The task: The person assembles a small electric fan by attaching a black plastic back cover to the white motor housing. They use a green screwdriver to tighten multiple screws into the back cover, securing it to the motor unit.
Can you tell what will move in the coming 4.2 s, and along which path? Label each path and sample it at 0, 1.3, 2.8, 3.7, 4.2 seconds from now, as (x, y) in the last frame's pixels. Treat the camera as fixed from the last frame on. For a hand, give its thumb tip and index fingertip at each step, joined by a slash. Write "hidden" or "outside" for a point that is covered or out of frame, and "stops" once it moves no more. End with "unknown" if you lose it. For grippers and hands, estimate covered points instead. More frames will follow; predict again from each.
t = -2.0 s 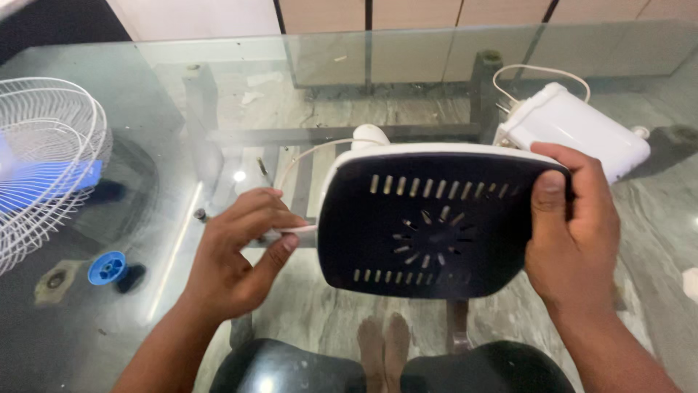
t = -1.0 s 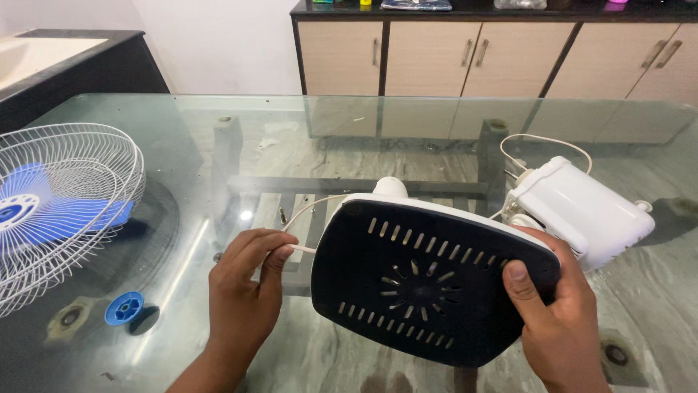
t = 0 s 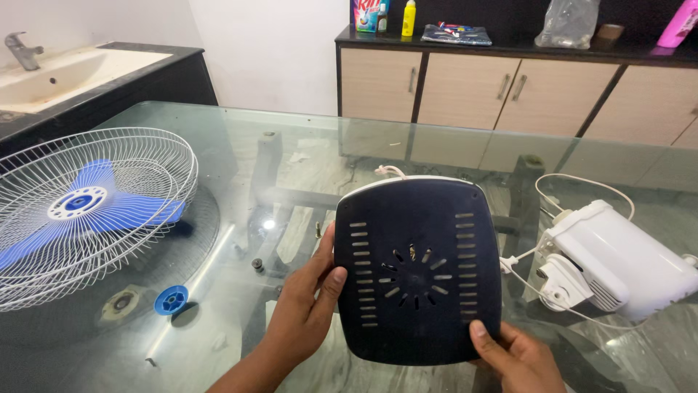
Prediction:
white fan base with black vented cover: (417, 273) (471, 288) (428, 312) (433, 306) (433, 306)
black rubber foot with screw: hidden (291, 280) (291, 283) (324, 277) (397, 382)
left hand: (340, 268)/(330, 223) (271, 247)/(275, 241) (302, 289)/(305, 280) (319, 283)/(325, 266) (388, 386)/(394, 373)
right hand: (478, 321)/(471, 324) (542, 306)/(556, 286) (527, 315)/(556, 298) (458, 378)/(492, 360) (409, 387)/(411, 360)

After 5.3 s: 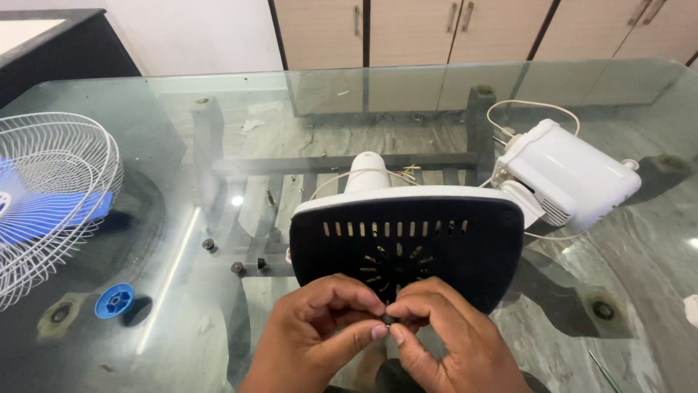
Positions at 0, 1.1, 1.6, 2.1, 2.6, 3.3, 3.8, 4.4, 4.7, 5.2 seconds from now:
white fan base with black vented cover: (404, 249) (445, 229) (399, 280) (400, 273) (405, 271) (405, 275) (410, 277) (412, 284) (411, 288) (426, 301)
black rubber foot with screw: (388, 321) (436, 245) (449, 164) (470, 175) (462, 173) (462, 171) (459, 171) (453, 174) (468, 189) (468, 189)
left hand: (380, 324)/(378, 306) (377, 207)/(359, 166) (434, 211)/(438, 187) (424, 188)/(427, 158) (432, 190)/(433, 154) (436, 187)/(436, 153) (435, 190)/(430, 158) (431, 197)/(430, 159) (444, 193)/(438, 160) (486, 205)/(451, 188)
right hand: (391, 331)/(394, 314) (436, 251)/(435, 232) (462, 174)/(452, 168) (477, 182)/(467, 177) (468, 175)/(460, 173) (471, 172)/(468, 174) (471, 179)/(477, 181) (462, 179)/(451, 176) (512, 274)/(495, 277) outside

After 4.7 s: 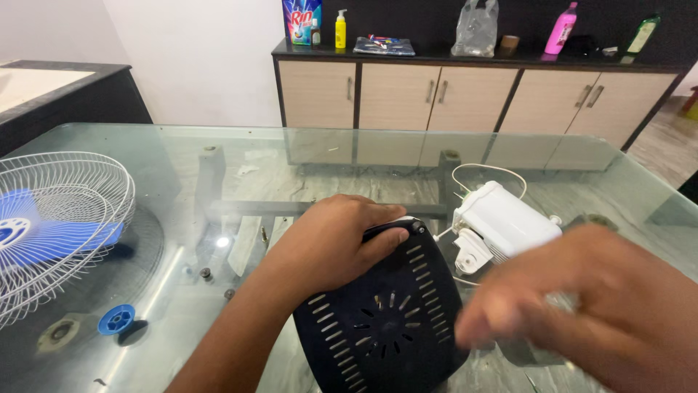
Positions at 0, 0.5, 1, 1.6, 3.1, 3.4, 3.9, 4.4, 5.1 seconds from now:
white fan base with black vented cover: (384, 313) (408, 331) (419, 316) (412, 297) (404, 306) stops
green screwdriver: hidden outside outside (491, 267) (476, 263) (478, 257) (480, 258) (472, 262) (474, 262)
left hand: (405, 236)/(403, 213) (437, 247)/(414, 233) (422, 242)/(438, 227) (425, 240)/(433, 223) (423, 242)/(431, 228) stops
right hand: (443, 290)/(438, 297) outside outside (484, 287)/(498, 265) (470, 280)/(494, 262) (470, 274)/(488, 262) (479, 282)/(485, 256) (464, 283)/(485, 254) (471, 287)/(490, 257)

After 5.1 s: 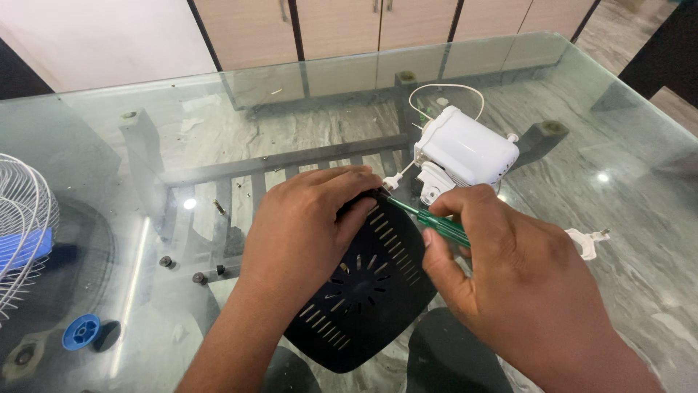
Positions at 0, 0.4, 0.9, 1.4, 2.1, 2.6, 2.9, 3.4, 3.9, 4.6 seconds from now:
green screwdriver: (428, 218) (423, 215) (422, 216) (424, 219) (425, 219) (425, 216) (421, 218) (415, 220) (412, 216) (408, 207)
right hand: (428, 243)/(445, 204) (420, 233)/(439, 213) (411, 227)/(432, 215) (419, 239)/(447, 224) (416, 232)/(435, 217) (418, 232)/(442, 216) (414, 236)/(430, 206) (408, 238)/(425, 216) (400, 235)/(426, 208) (407, 236)/(420, 199)

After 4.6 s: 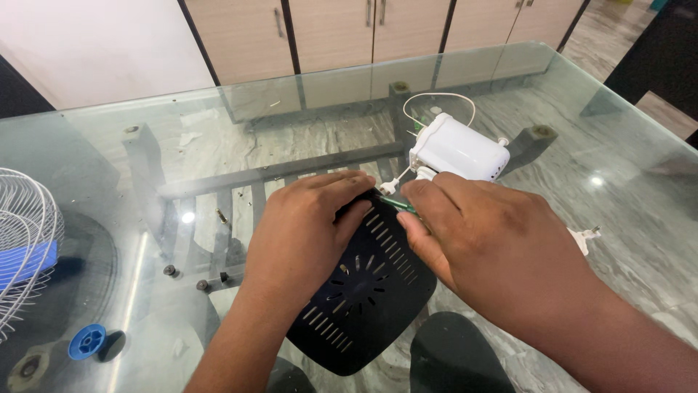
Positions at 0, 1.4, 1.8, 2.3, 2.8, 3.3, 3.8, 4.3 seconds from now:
white fan base with black vented cover: (353, 283) (348, 286) (347, 286) (349, 279) (348, 282) (330, 266) (344, 230) (338, 224)
green screwdriver: (404, 205) (391, 207) (403, 208) (399, 200) (424, 222) (424, 236) (421, 246) (430, 242)
left hand: (366, 204)/(368, 180) (366, 206)/(370, 184) (366, 208)/(370, 183) (364, 203)/(368, 183) (365, 203)/(364, 184) (364, 190)/(370, 168) (181, 264)/(184, 252) (225, 302)/(226, 273)
right hand: (403, 232)/(415, 197) (426, 244)/(412, 218) (403, 232)/(410, 207) (401, 221)/(420, 211) (414, 231)/(424, 218) (418, 250)/(408, 232) (389, 258)/(408, 250) (403, 253)/(415, 249)

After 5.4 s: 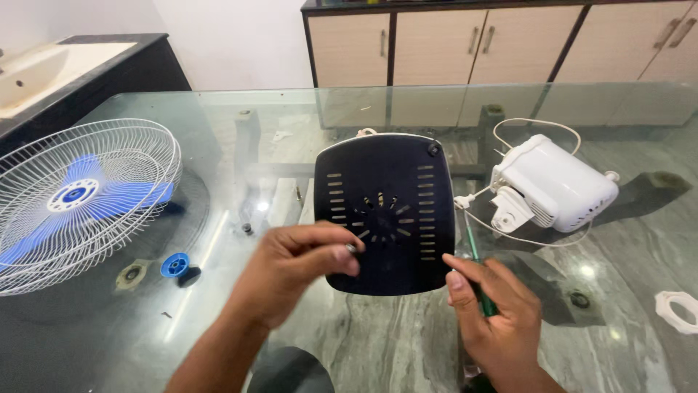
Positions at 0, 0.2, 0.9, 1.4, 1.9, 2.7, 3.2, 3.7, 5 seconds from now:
white fan base with black vented cover: (383, 214) (383, 214) (383, 214) (383, 214) (382, 204) (388, 206) (389, 204) (386, 204) (380, 192)
green screwdriver: (479, 273) (474, 268) (467, 263) (488, 261) (477, 271) (484, 267) (472, 265) (510, 262) (482, 276)
black rubber foot with screw: (351, 249) (427, 286) (441, 281) (455, 268) (445, 273) (429, 264) (439, 267) (448, 255) (448, 255)
left hand: (341, 252)/(350, 245) (415, 286)/(422, 280) (425, 286)/(430, 260) (327, 213)/(288, 198) (350, 216)/(358, 223) (370, 227)/(367, 232) (364, 237)/(371, 234) (360, 235)/(369, 229) (358, 222)/(362, 222)
right hand: (449, 272)/(450, 254) (439, 290)/(445, 261) (439, 290)/(440, 273) (460, 279)/(461, 268) (451, 286)/(451, 279) (450, 279)/(461, 264) (450, 278)/(451, 265) (487, 270)/(484, 250) (473, 281)/(478, 264)

